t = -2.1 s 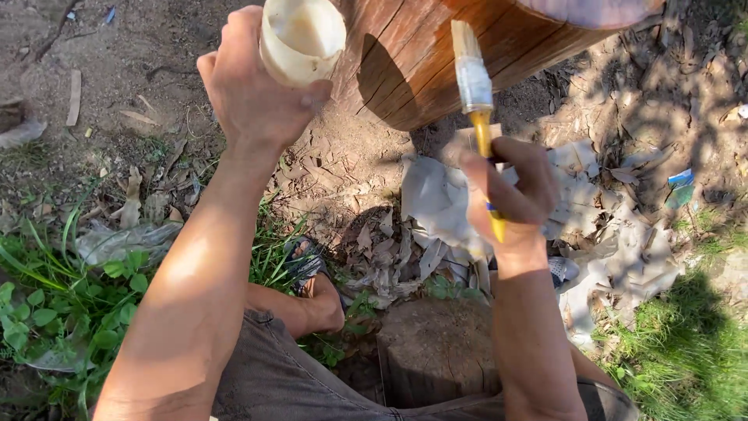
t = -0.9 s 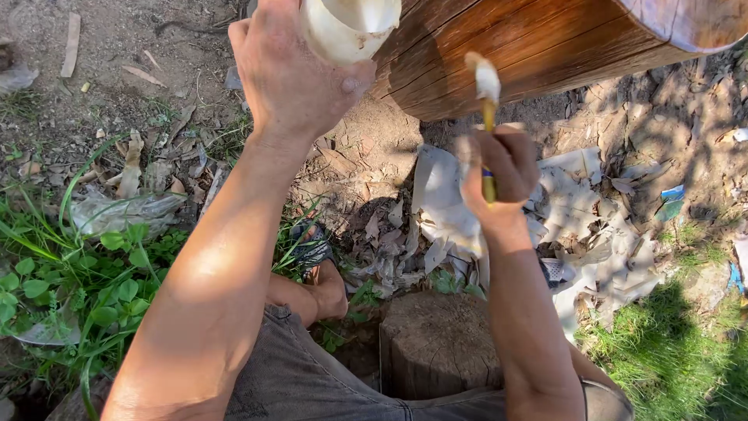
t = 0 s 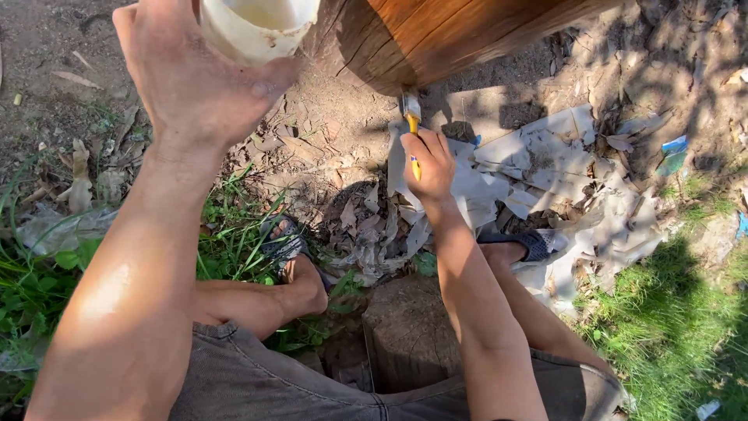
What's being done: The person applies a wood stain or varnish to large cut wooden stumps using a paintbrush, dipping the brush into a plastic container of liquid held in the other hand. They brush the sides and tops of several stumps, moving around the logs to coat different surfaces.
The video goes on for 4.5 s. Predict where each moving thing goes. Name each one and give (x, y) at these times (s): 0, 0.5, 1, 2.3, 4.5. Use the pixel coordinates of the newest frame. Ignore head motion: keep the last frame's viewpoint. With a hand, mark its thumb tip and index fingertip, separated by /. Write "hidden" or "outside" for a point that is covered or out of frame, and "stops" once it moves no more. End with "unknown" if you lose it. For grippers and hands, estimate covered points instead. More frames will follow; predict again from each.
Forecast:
white plastic container: (259, 23) (353, 72) (338, 104) (254, 21) outside
paintbrush with yellow and blue handle: (413, 129) (570, 213) (384, 108) (293, 136) (414, 145)
left hand: (272, 72)/(238, 2) (334, 127)/(323, 28) (319, 122)/(336, 40) (227, 51)/outside outside
right hand: (409, 150)/(405, 139) (592, 228)/(601, 212) (378, 126)/(367, 107) (305, 169)/(312, 166) (415, 153)/(419, 150)

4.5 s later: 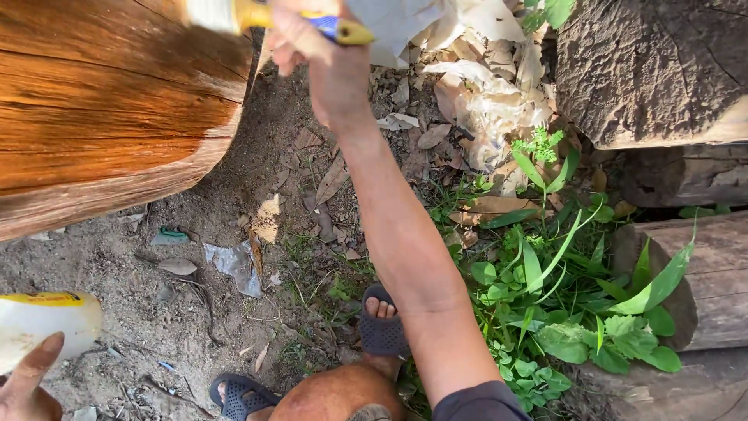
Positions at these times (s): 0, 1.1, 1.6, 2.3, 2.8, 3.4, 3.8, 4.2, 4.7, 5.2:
white plastic container: (44, 327) (16, 344) (26, 343) (3, 359) (49, 358) (52, 346) (62, 354) (49, 366) (77, 350) (103, 321)
paintbrush with yellow and blue handle: (267, 16) (273, 85) (222, 11) (296, 11) (320, 10) (304, 75) (294, 143) (307, 71) (314, 64) (275, 214)
left hand: (51, 330)/(61, 311) (67, 352)/(19, 340) (70, 350)/(35, 335) (59, 362)/outside (101, 361)/(53, 342) (99, 348)/(37, 322) (112, 366)/(72, 336) (113, 367)/(48, 343) (138, 359)/(83, 342) (147, 336)/(67, 307)
right hand: (283, 14)/(278, 3) (295, 86)/(293, 83) (258, 25)/(250, 16) outside (327, 4)/(329, 1) (308, 89)/(306, 82) (305, 156)/(301, 151) (318, 77)/(314, 71) (321, 51)/(317, 58) (289, 224)/(284, 214)

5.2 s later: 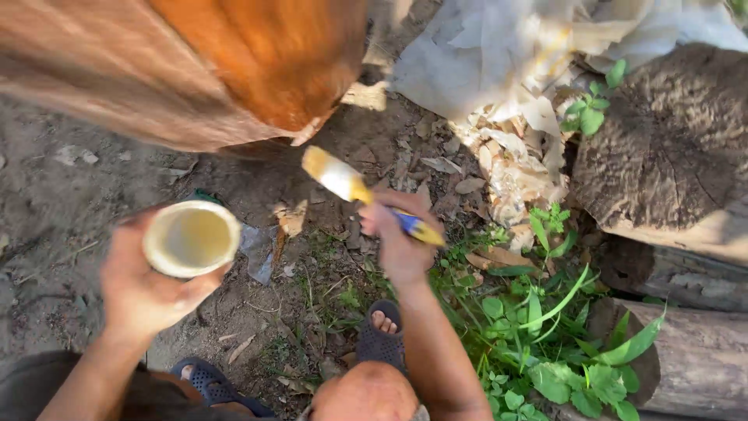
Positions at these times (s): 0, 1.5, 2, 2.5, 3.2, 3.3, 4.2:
white plastic container: (193, 240) (63, 210) (91, 238) (108, 218) (82, 239) (74, 248) (48, 248)
paintbrush with yellow and blue handle: (369, 196) (383, 170) (390, 103) (380, 113) (356, 151) (358, 141) (357, 154)
left hand: (222, 267)/(170, 216) (117, 238)/(23, 206) (109, 257)/(96, 238) (152, 246)/(101, 221) (130, 268)/(99, 241) (126, 274)/(84, 241) (118, 277)/(9, 240)
right hand: (378, 209)/(377, 199) (394, 179)/(395, 176) (403, 116)/(396, 108) (393, 116)/(391, 107) (373, 160)/(367, 152) (377, 156)/(370, 148) (382, 192)/(380, 182)

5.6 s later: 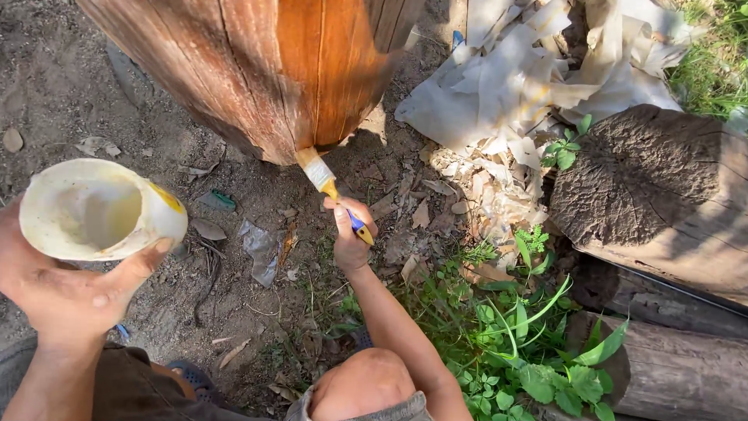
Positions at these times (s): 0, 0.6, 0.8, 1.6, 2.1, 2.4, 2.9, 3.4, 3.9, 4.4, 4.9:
white plastic container: (102, 212) (121, 201) (125, 194) (132, 183) (113, 198) (58, 154) outside outside outside outside outside
paintbrush with yellow and blue handle: (334, 195) (336, 190) (364, 174) (348, 173) (307, 205) (170, 250) outside (235, 149) (348, 119) outside (309, 177)
left hand: (165, 244)/(111, 212) (178, 235)/(123, 201) (177, 232)/(101, 189) (181, 217)/(99, 172) (144, 225)/(40, 164) (98, 189)/outside outside outside outside outside outside
right hand: (340, 205)/(337, 199) (337, 199)/(336, 193) (365, 180)/(361, 178) (353, 183)/(349, 182) (323, 220)/(318, 208) (181, 254)/(181, 239) outside (237, 180)/(225, 164) (338, 163)/(375, 146) outside (287, 236)/(297, 246)

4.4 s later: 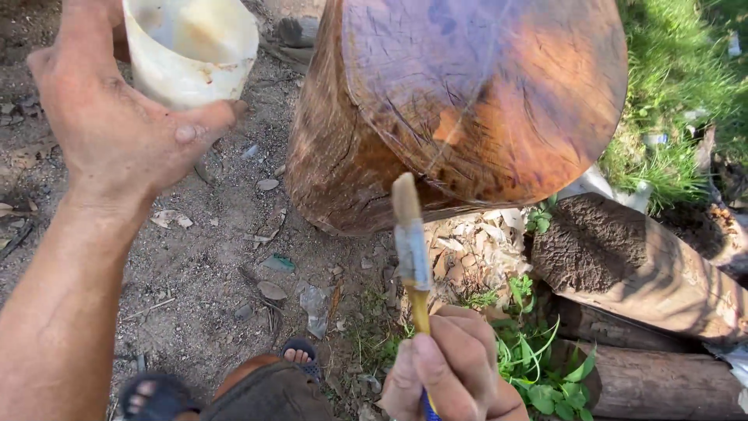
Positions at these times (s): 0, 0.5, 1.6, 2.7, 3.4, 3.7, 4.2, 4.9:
white plastic container: (189, 49) outside outside outside outside outside outside outside
paintbrush with yellow and blue handle: (418, 304) (548, 315) (322, 242) (237, 213) (225, 130) (264, 164) (263, 201) (298, 246)
left hand: (213, 98)/(157, 28) (188, 30)/outside (203, 25)/outside (168, 29)/outside (179, 14)/outside (187, 23)/outside (150, 15)/outside (144, 35)/outside
right hand: (407, 338)/(427, 339) (543, 345)/(553, 350) (305, 255)/(308, 258) (226, 237)/(219, 210) (219, 173)/(200, 135) (250, 206)/(241, 170) (239, 247)/(243, 206) (291, 262)/(283, 244)

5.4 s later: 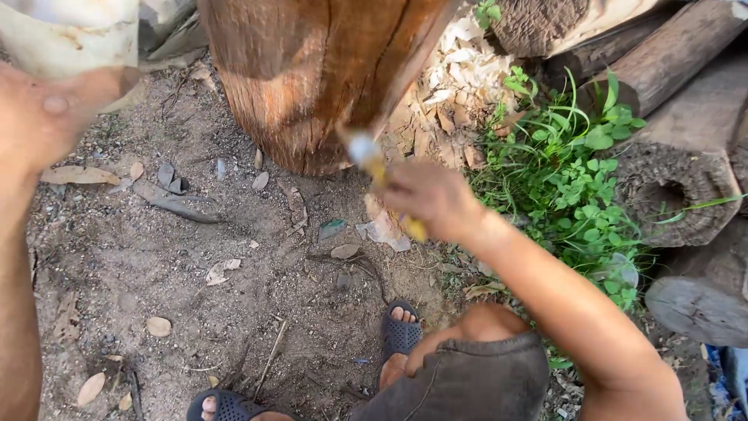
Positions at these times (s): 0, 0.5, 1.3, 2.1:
white plastic container: (72, 41) (158, 54) (388, 129) (147, 170)
paintbrush with yellow and blue handle: (380, 175) (369, 201) (515, 87) (572, 92)
left hand: (96, 76)/(22, 9) (245, 130)/(194, 46) (381, 170)/(362, 116) (192, 206)/(158, 161)
right hand: (399, 215)/(383, 199) (390, 218)/(369, 209) (502, 91)/(499, 88) (567, 88)/(564, 90)

